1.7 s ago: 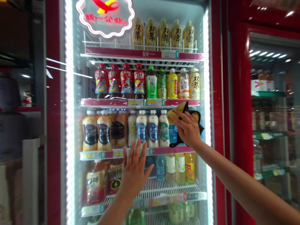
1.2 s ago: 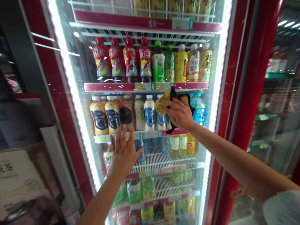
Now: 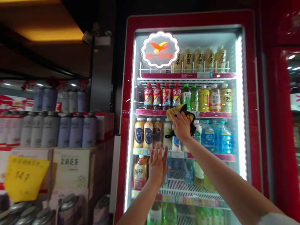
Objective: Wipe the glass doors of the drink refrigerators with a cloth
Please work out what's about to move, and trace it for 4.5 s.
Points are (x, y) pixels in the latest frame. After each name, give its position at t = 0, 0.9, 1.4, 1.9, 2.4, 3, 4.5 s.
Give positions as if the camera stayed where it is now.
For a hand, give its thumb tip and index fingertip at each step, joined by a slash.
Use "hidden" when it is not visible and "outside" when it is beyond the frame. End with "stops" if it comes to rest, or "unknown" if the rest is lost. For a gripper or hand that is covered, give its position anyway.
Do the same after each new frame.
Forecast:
yellow and black cloth: (180, 118) (163, 111) (143, 123) (135, 132) (132, 111) (143, 122) (181, 118)
left hand: (169, 163)/(167, 147) (130, 148)/(126, 132) (124, 149)/(120, 135) (122, 154)/(117, 139) (121, 151)/(117, 137) (126, 145)/(121, 131) (158, 140)/(157, 128)
right hand: (174, 122)/(168, 114) (154, 116)/(149, 113) (136, 126)/(131, 125) (127, 139)/(120, 139) (125, 115)/(119, 112) (136, 125)/(129, 118) (177, 118)/(171, 109)

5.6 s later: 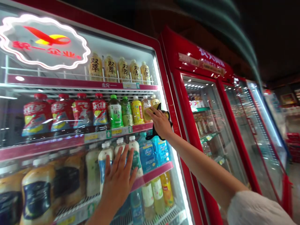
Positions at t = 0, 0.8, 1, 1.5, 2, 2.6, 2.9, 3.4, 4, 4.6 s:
yellow and black cloth: (157, 118) (170, 100) (167, 114) (159, 116) (149, 115) (145, 120) (140, 106) (137, 108) (110, 106) (103, 104)
left hand: (135, 167)/(134, 150) (143, 154)/(141, 138) (138, 147)/(137, 131) (125, 136)/(122, 119) (123, 137)/(122, 120) (122, 139)/(122, 123) (121, 141)/(119, 125) (56, 153)/(57, 131) (35, 164)/(31, 142) (34, 166)/(20, 145)
right hand: (155, 119)/(146, 111) (166, 100)/(162, 92) (163, 112)/(158, 105) (156, 115)/(149, 111) (144, 114)/(137, 111) (139, 122)/(130, 120) (131, 105)/(125, 99) (126, 107)/(121, 101) (95, 103)/(90, 95) (88, 102)/(83, 93)

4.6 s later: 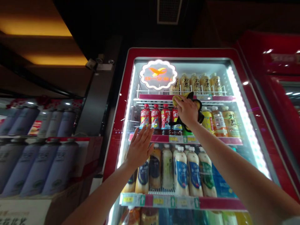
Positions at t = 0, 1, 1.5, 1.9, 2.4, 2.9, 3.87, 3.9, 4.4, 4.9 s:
yellow and black cloth: (187, 108) (160, 113) (146, 115) (131, 103) (128, 129) (129, 159) outside outside outside outside
left hand: (153, 143)/(155, 129) (124, 159)/(126, 142) (122, 159)/(119, 140) (118, 157)/(115, 140) (109, 172)/(108, 152) (101, 199)/(97, 173) outside outside outside outside
right hand: (178, 105)/(174, 99) (151, 113)/(146, 108) (137, 115)/(132, 113) (122, 105)/(117, 102) (119, 134)/(110, 133) (122, 166)/(109, 167) outside outside outside outside

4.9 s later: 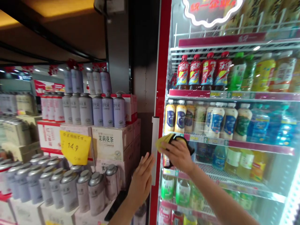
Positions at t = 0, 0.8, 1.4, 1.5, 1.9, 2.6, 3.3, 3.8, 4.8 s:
yellow and black cloth: (173, 145) (171, 126) (168, 82) (168, 84) (177, 95) (171, 69) (176, 71) (189, 88) (190, 102)
left hand: (148, 173)/(155, 159) (152, 155)/(157, 141) (155, 135)/(160, 121) (157, 132)/(160, 117) (158, 128)/(161, 114) (157, 127)/(160, 116) (157, 124)/(160, 115) (160, 123)/(161, 115) (160, 121)/(160, 114)
right hand: (166, 150)/(160, 149) (162, 130)/(157, 126) (161, 84)/(153, 80) (161, 88)/(153, 83) (172, 98)/(163, 92) (165, 71)/(156, 64) (170, 75)/(161, 68) (180, 92)/(174, 82) (185, 107)/(177, 99)

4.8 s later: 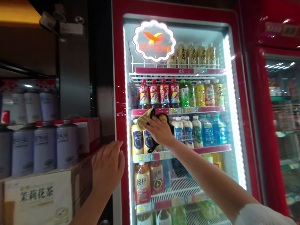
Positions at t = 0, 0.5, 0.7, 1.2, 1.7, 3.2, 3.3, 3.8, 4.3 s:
yellow and black cloth: (154, 124) (166, 121) (184, 121) (199, 120) (196, 108) (241, 143) (239, 153) (213, 147) (194, 157)
left hand: (121, 152)/(123, 143) (147, 152)/(152, 137) (153, 154)/(156, 138) (157, 154)/(161, 139) (171, 145)/(174, 131) (213, 154)/(215, 140) (212, 159)/(214, 144) (183, 186)/(187, 168) (144, 216)/(148, 188)
right hand: (150, 129)/(141, 123) (161, 125)/(153, 116) (176, 121)/(173, 110) (193, 118)/(192, 106) (192, 108)/(187, 99) (237, 145)/(230, 136) (237, 155)/(228, 146) (207, 151)/(203, 139) (189, 163)/(179, 152)

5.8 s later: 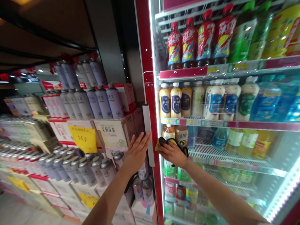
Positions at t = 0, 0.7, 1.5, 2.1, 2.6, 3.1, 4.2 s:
yellow and black cloth: (171, 148) (149, 52) outside (149, 48) (157, 91) (143, 17) (171, 12)
left hand: (145, 149)/(151, 136) (145, 115)/(146, 101) (143, 113)/(145, 104) (145, 113)/(147, 103) (145, 112)/(138, 97) (144, 94)/(140, 75) (155, 44)/(148, 22)
right hand: (162, 152)/(157, 150) (142, 53)/(133, 49) outside (141, 53)/(133, 50) (151, 99)/(141, 99) (132, 19)/(123, 13) (162, 13)/(150, 3)

